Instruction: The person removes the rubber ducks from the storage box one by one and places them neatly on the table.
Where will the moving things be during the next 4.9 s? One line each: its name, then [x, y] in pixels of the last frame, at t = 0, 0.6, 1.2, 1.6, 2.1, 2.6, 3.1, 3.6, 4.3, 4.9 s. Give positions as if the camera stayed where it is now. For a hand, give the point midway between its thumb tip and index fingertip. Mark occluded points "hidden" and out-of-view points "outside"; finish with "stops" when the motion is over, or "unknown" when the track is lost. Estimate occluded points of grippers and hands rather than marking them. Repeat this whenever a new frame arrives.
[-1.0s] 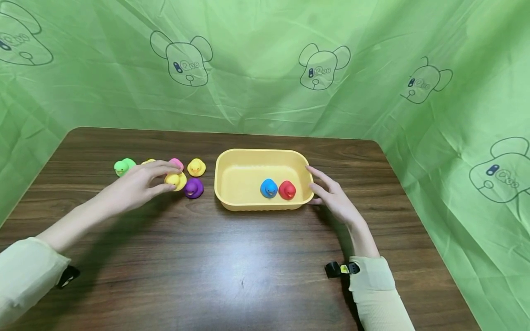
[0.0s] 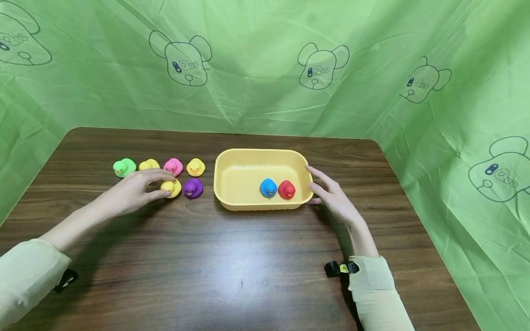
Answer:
left hand: [169, 188] [168, 188] [168, 187] [171, 180] [190, 175] [216, 171] [238, 173] [256, 176] [272, 179] [275, 182]

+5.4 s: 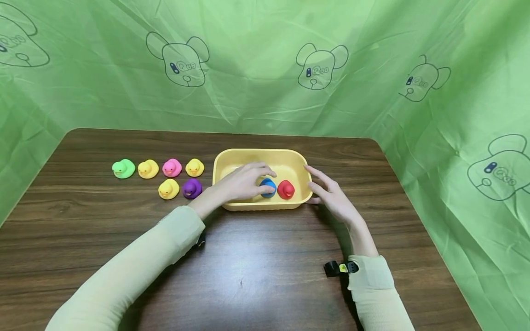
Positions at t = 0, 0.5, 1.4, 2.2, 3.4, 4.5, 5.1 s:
blue rubber duck: [267, 188] [267, 188] [268, 186] [260, 180] [232, 177] [195, 178] [173, 181]
left hand: [274, 184] [272, 190] [272, 187] [264, 182] [234, 176] [195, 178] [172, 184]

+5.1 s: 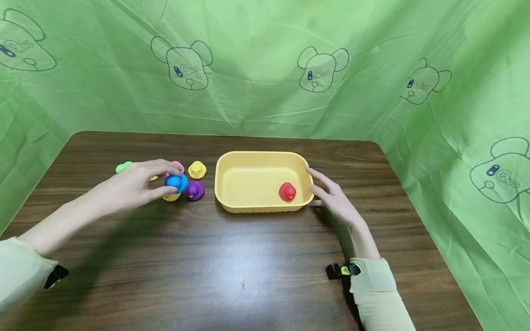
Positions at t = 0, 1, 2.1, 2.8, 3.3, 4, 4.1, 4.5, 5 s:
blue rubber duck: [176, 183] [147, 189] stops
left hand: [175, 185] [143, 191] [146, 193] [143, 191] [144, 179] [189, 171] [196, 171] [220, 172] [237, 175]

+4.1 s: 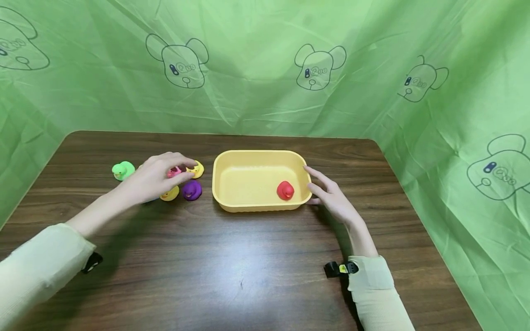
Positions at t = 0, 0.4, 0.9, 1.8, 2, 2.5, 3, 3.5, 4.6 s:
left hand: [193, 170] [218, 171] [234, 174] [279, 180] [287, 180] [294, 184] [292, 189] [291, 192] [284, 187]

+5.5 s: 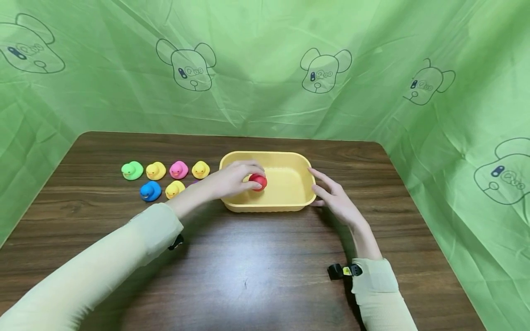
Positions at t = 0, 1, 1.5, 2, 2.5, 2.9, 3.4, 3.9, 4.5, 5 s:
red rubber duck: [258, 182] [227, 176] [209, 174] [184, 178] [166, 178] [147, 181] [134, 183] [125, 187] [124, 192] [125, 192]
left hand: [263, 184] [229, 177] [211, 175] [185, 178] [165, 180] [145, 180] [130, 182] [119, 186] [120, 191] [121, 191]

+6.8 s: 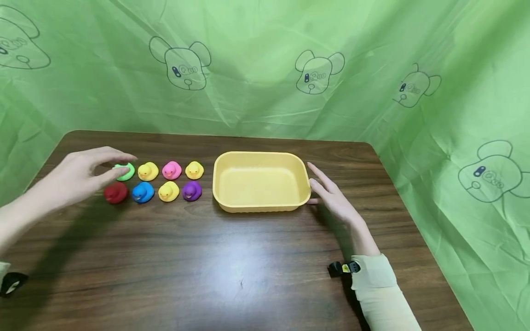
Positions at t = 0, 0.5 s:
left hand: [129, 166] [175, 183]

